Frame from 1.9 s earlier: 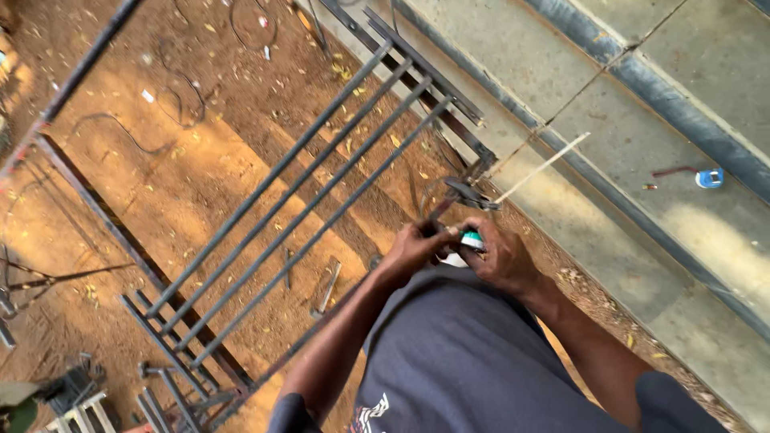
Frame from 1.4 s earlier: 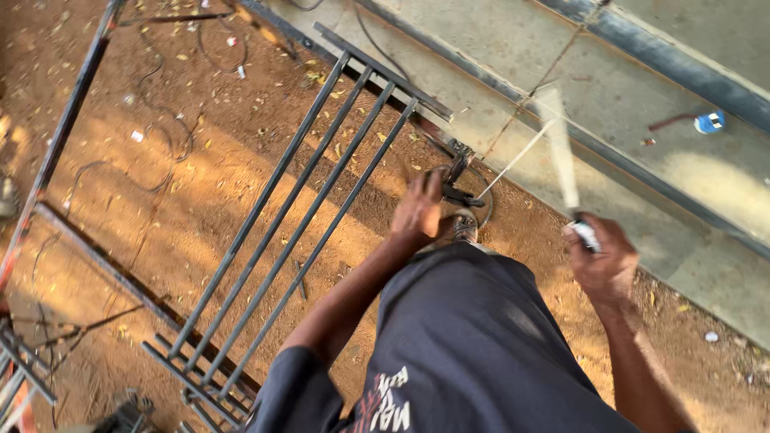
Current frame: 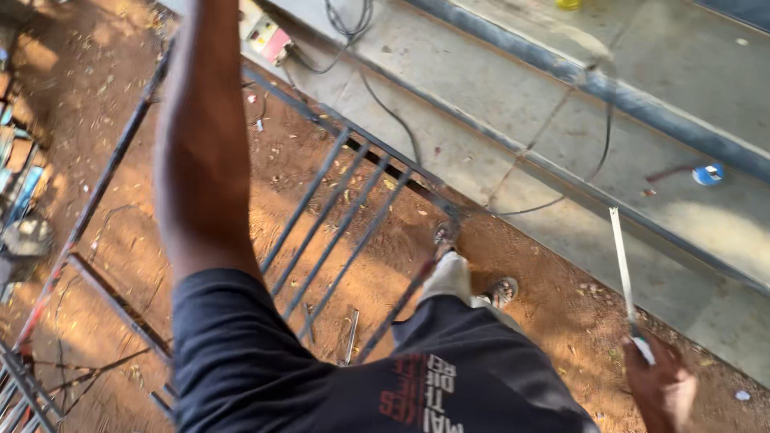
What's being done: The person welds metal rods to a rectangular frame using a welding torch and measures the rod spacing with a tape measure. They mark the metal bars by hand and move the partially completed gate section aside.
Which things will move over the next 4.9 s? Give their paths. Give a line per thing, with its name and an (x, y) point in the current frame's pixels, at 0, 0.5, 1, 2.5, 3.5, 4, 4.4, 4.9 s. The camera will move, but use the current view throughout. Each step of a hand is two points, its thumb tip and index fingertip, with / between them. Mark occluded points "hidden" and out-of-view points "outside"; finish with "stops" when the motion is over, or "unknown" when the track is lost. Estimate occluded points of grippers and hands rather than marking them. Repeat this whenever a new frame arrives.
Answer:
tape measure: (641, 348) (649, 296) (555, 229) (526, 256) (488, 199) (465, 197) (468, 198) (468, 238)
welding electrode holder with rod: hidden (288, 73) (288, 93) hidden hidden hidden hidden hidden
gray four-bar metal gate section: (315, 247) (315, 247) (315, 247) (303, 289) (297, 284) (288, 282) (287, 280) (287, 275)
right hand: (627, 340)/(637, 332) (630, 294)/(644, 282) (537, 232)/(546, 216) (517, 256)/(522, 240) (462, 199)/(474, 184) (450, 193)/(455, 184) (450, 197)/(457, 183) (455, 246)/(453, 228)

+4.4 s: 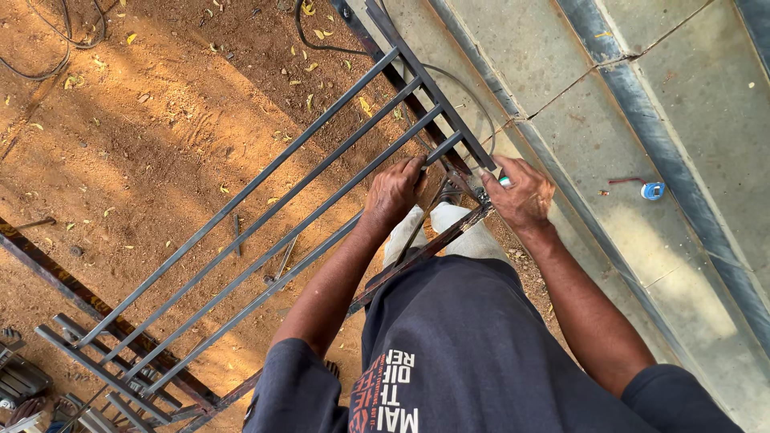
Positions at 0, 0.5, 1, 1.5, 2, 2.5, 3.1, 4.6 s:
tape measure: (503, 180) (498, 230) (535, 246) (534, 241) (533, 243) (535, 245) (488, 193) (455, 152)
left hand: (424, 176)/(421, 159) (485, 221)/(476, 234) (438, 168)/(426, 149) (425, 167)/(417, 165) (426, 170)/(419, 163) (425, 169)/(420, 162) (426, 171)/(417, 164) (257, 303)/(262, 297)
right hand: (483, 173)/(495, 160) (483, 236)/(488, 217) (527, 246)/(531, 238) (522, 235)/(527, 224) (523, 239)/(530, 226) (522, 243)/(530, 230) (472, 193)/(475, 174) (463, 161)/(445, 153)

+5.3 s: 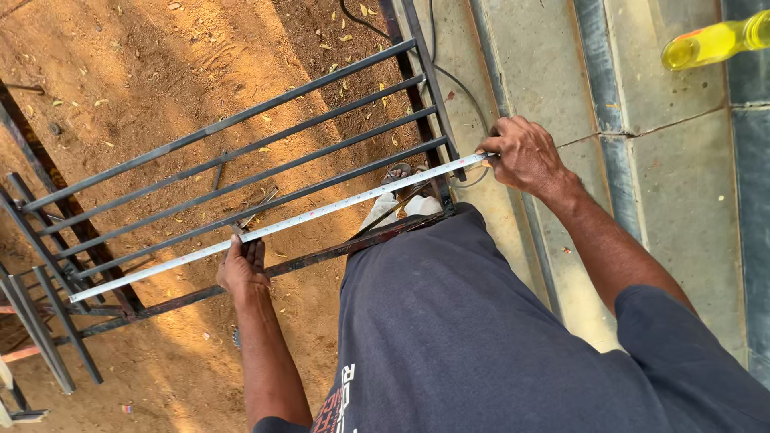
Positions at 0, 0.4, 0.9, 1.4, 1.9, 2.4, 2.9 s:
left hand: (232, 236)/(234, 243) (314, 172)/(310, 171) (447, 119)/(436, 116) (453, 118)/(449, 115) stops

